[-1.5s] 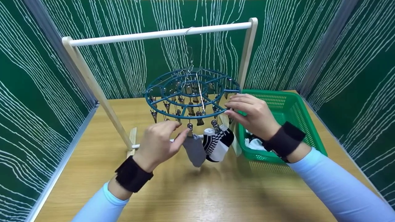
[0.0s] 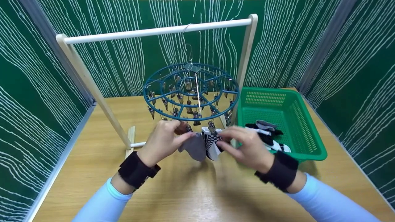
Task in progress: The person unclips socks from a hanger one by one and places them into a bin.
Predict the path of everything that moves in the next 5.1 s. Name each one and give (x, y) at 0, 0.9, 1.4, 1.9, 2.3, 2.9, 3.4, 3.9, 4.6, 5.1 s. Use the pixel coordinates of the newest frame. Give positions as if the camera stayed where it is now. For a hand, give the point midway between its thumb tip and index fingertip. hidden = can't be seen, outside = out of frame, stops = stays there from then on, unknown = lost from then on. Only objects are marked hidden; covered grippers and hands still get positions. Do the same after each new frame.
gray sock: (195, 147) (197, 147) (198, 146) (200, 147) (207, 162) (230, 152) (251, 130) (263, 111) (264, 116) (257, 122)
right hand: (226, 139) (208, 149) (209, 151) (213, 153) (220, 150) (238, 138) (258, 117) (277, 96) (280, 103) (272, 122)

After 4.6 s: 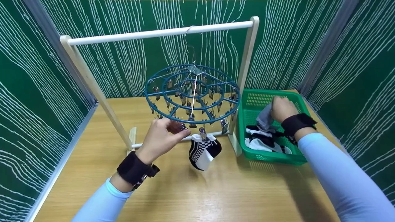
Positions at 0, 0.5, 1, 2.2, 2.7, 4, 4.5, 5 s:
gray sock: (265, 118) (258, 124) hidden hidden hidden hidden hidden (263, 129)
left hand: (196, 130) (195, 130) (195, 130) (191, 131) (186, 129) (203, 132) stops
right hand: (280, 105) (273, 124) unknown

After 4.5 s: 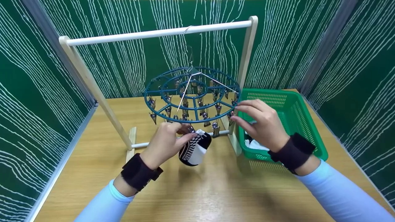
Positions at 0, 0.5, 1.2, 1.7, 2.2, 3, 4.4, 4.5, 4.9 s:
black and white checkered sock: (195, 148) (195, 148) (199, 146) (199, 146) (199, 147) (208, 147) (261, 113) (266, 109) (267, 102)
right hand: (240, 114) (229, 139) (209, 152) (207, 150) (209, 150) (220, 154) (274, 113) (278, 110) (284, 109)

